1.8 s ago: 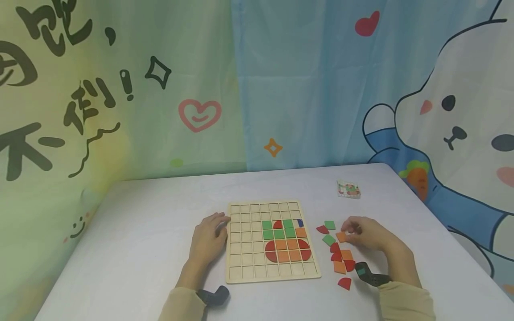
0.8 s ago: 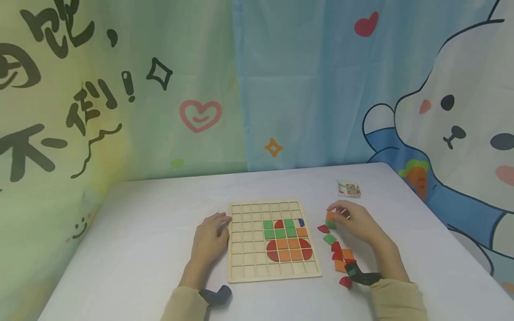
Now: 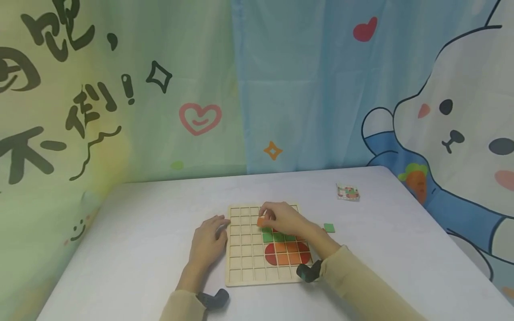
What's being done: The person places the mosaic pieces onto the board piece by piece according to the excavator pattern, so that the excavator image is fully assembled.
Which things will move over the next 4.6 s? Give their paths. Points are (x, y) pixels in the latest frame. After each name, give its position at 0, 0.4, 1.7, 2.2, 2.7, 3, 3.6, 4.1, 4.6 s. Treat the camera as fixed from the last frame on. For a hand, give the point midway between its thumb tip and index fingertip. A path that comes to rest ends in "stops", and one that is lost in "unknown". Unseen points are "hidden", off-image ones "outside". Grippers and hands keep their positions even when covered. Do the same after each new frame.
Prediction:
red quarter-circle tile: (322, 232) (322, 232) hidden (320, 233) (319, 227) (319, 225) (298, 214) (280, 218) (270, 217)
right hand: (266, 219) (262, 224) (280, 220) (322, 227) (321, 229) (319, 226) (297, 215) (285, 213) (277, 214)

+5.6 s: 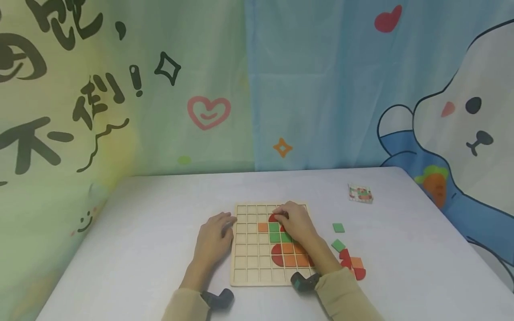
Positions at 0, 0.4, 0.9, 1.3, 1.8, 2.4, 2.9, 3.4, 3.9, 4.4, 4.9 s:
green square tile: (338, 227) (338, 227) (338, 227) (338, 228) (337, 228) (337, 226) (335, 224) (322, 218) (320, 216) (323, 221) (323, 221)
orange square tile: (357, 262) (357, 262) (357, 262) (357, 262) (357, 262) (357, 262) (357, 262) (357, 262) (357, 262) (352, 251) (347, 240)
right hand: (279, 213) (280, 214) (284, 208) (312, 206) (340, 222) (341, 225) (339, 224) (327, 215) (326, 212) (345, 235) (351, 229)

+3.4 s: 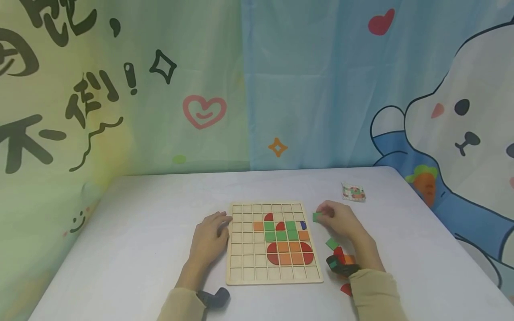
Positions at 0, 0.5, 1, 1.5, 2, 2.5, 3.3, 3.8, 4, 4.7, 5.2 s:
orange square tile: (349, 259) (349, 259) (345, 249) (341, 238) (340, 225) (336, 223) stops
red quarter-circle tile: (346, 289) (346, 289) (346, 289) (346, 289) (346, 289) (346, 289) (319, 241) stops
green square tile: (333, 243) (333, 243) (333, 243) (333, 243) (333, 243) (333, 243) (325, 234) stops
red quarter-circle tile: (338, 251) (338, 251) (338, 251) (338, 251) (338, 251) (338, 251) (335, 234) stops
red quarter-circle tile: (353, 270) (353, 270) (353, 270) (353, 270) (353, 270) (353, 270) (353, 270) (353, 270) (350, 265) (336, 247) (336, 247)
right hand: (322, 213) (321, 211) (339, 233) (345, 227) (343, 234) (343, 255) (323, 220) (342, 243) (344, 244) (335, 218) (335, 214)

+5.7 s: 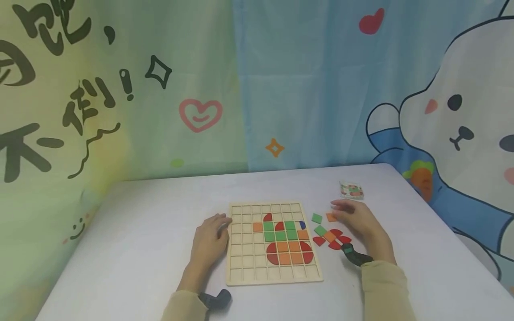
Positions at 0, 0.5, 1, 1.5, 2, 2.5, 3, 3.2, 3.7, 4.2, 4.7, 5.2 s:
orange square tile: (332, 218) (331, 216) (331, 216) (330, 215) (311, 201) (278, 213) (277, 217) stops
right hand: (335, 206) (334, 207) (330, 212) (331, 213) (313, 198) (281, 209) (282, 211) (282, 211) (282, 215) (310, 210) (324, 221) (318, 225)

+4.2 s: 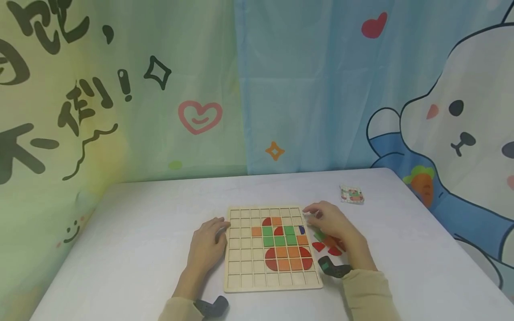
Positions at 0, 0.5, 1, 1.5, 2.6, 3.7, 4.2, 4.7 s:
red quarter-circle tile: (318, 246) (318, 246) (317, 245) (315, 230) (307, 213) (287, 220) stops
green square tile: (320, 236) (320, 236) (319, 234) (321, 224) hidden hidden hidden (320, 225)
right hand: (310, 214) (324, 226) (317, 230) (315, 222) (308, 215) (290, 216) (290, 217) (285, 216)

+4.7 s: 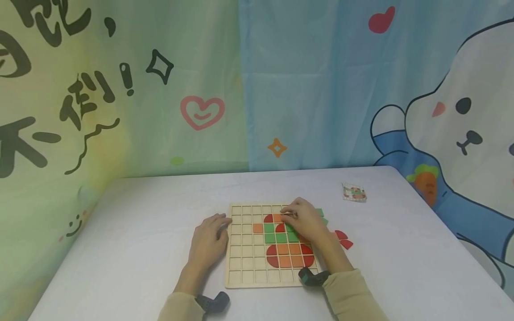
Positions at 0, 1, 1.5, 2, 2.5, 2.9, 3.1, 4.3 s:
green square tile: (320, 212) (319, 213) (318, 212) (318, 212) (292, 209) (268, 215) (258, 221) (247, 228)
right hand: (287, 214) (326, 209) (323, 210) (324, 209) (299, 205) (276, 210) (267, 215) (255, 224)

